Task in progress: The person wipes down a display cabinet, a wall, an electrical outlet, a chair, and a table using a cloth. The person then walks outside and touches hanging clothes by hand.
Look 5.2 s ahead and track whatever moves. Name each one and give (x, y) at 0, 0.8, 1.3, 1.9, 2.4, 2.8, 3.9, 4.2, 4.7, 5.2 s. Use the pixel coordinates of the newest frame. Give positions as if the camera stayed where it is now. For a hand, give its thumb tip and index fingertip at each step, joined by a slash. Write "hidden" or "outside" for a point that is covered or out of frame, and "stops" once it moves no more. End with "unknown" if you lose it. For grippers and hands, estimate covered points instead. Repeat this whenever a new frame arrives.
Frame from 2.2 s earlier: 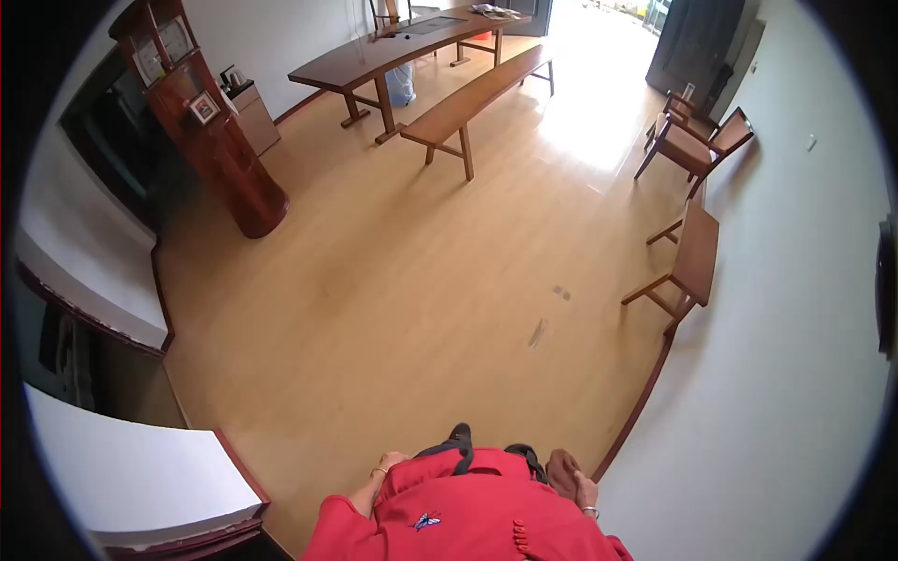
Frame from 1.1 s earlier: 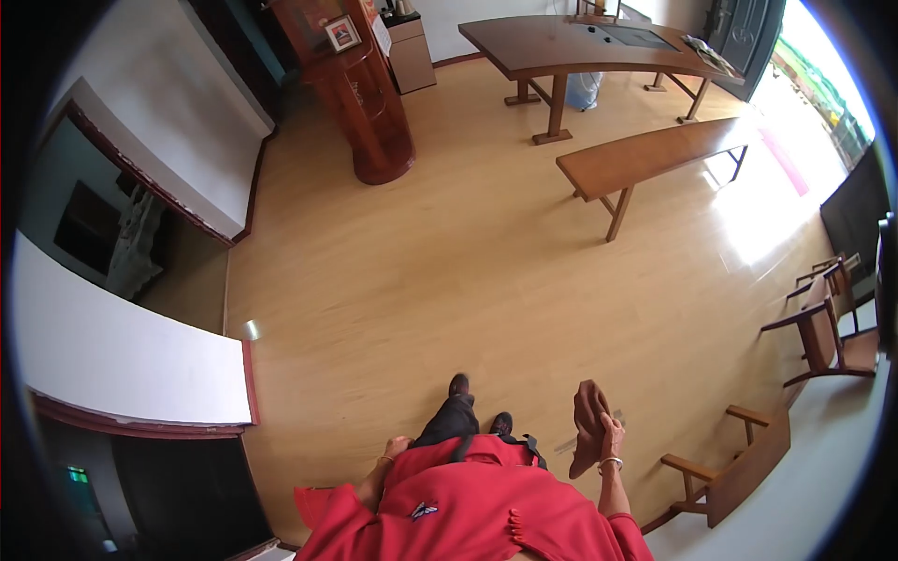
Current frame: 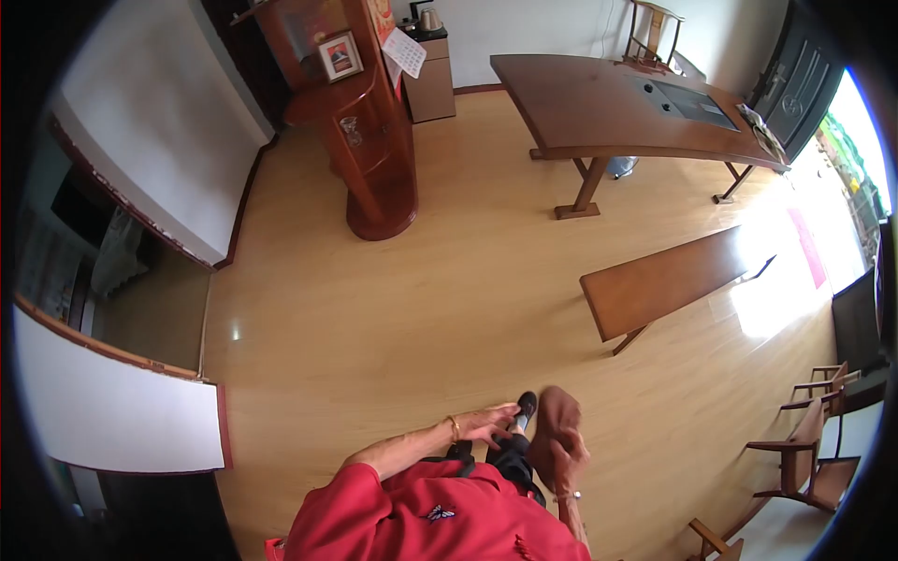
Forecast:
brown cloth: (553, 432) (500, 251) (391, 115) (391, 101) (357, 88) (353, 104) (319, 98) (363, 86) (394, 80) (408, 7)
left hand: (513, 409)/(518, 413) (473, 254)/(497, 252) (369, 107)/(383, 107) (384, 101)/(377, 101) (315, 71)/(309, 72) (336, 100)/(327, 100) (315, 103)/(305, 102) (353, 95)/(348, 89) (384, 73)/(389, 72) (384, 1)/outside
right hand: (553, 442)/(565, 430) (512, 271)/(509, 263) (542, 223)/(539, 221) (563, 122)/(563, 121) (543, 123)/(547, 118) stops

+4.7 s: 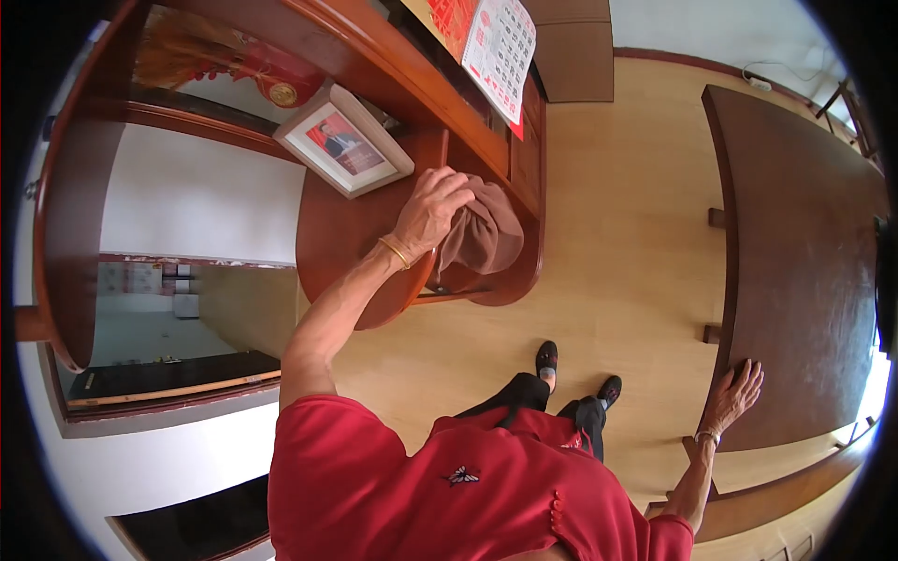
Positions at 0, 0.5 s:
brown cloth: (480, 227) (481, 11)
left hand: (456, 200)/(467, 194) (359, 3)/outside

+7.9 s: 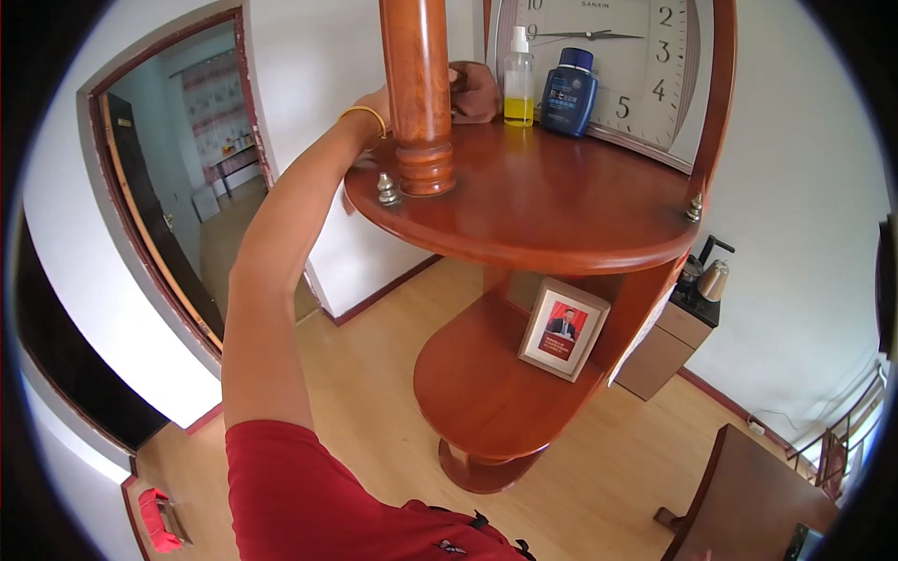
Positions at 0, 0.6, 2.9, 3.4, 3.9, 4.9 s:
brown cloth: hidden (343, 78) hidden hidden (698, 480) (747, 222)

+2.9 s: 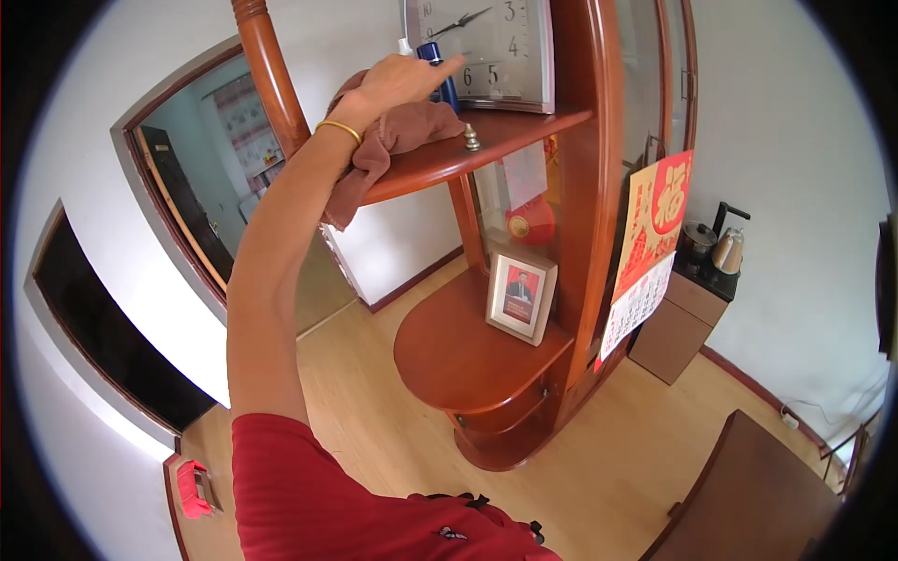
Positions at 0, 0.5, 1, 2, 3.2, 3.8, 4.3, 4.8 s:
brown cloth: hidden hidden (511, 420) (643, 145) (609, 211) (585, 161) (581, 269) (586, 155)

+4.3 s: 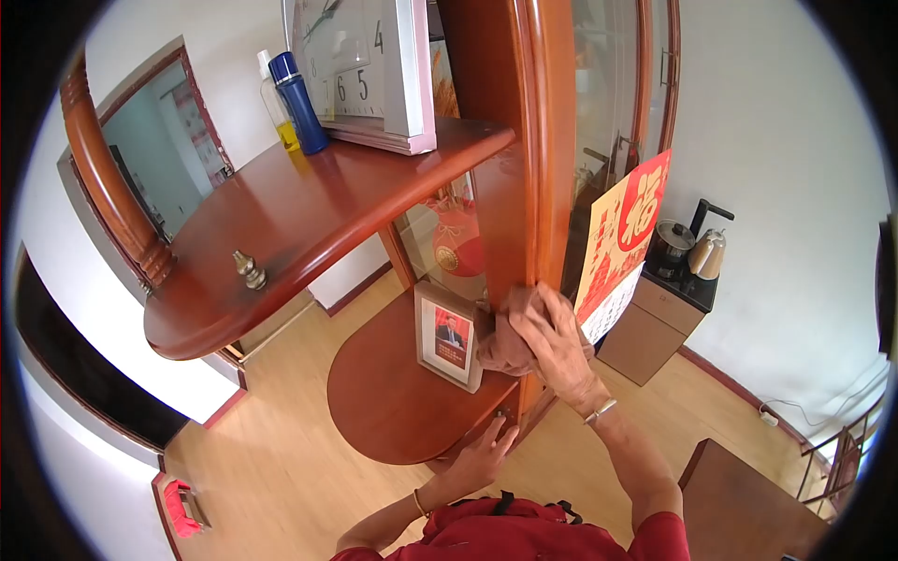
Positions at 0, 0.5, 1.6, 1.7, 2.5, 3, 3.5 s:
brown cloth: (508, 339) (496, 216) (550, 286) (561, 295) (340, 259) (384, 242) (393, 245)
left hand: (502, 457)/(511, 428) (503, 450)/(508, 426) (497, 460)/(495, 435) (501, 458)/(497, 429) (357, 269)/(343, 250) (367, 257)/(371, 240) (373, 236)/(371, 229)
right hand: (529, 349)/(515, 313) (519, 129)/(602, 35) (586, 247)/(618, 195) (578, 281)/(619, 231) (640, 446)/(658, 416) (682, 515)/(689, 508) (676, 486)/(681, 478)

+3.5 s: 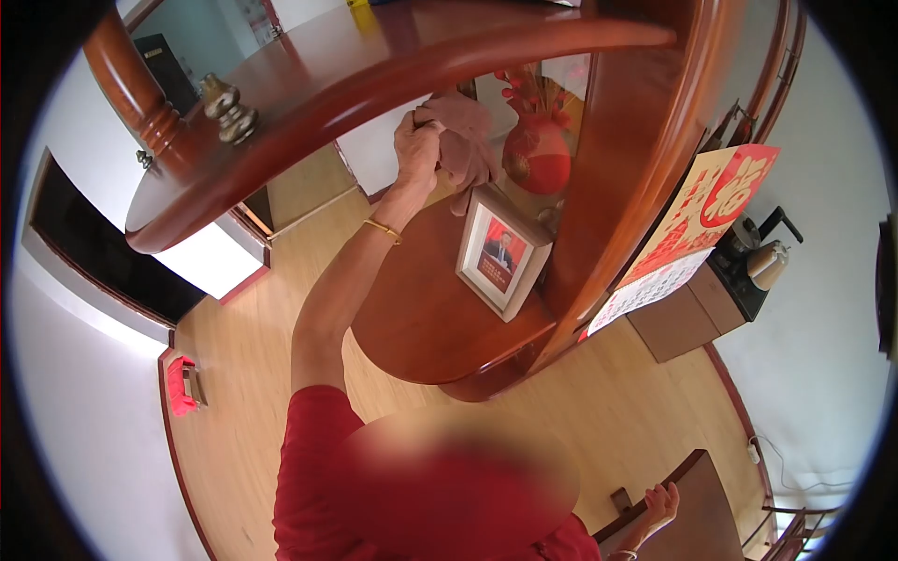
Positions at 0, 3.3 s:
right hand: (664, 490)/(671, 483) (719, 485)/(725, 488)

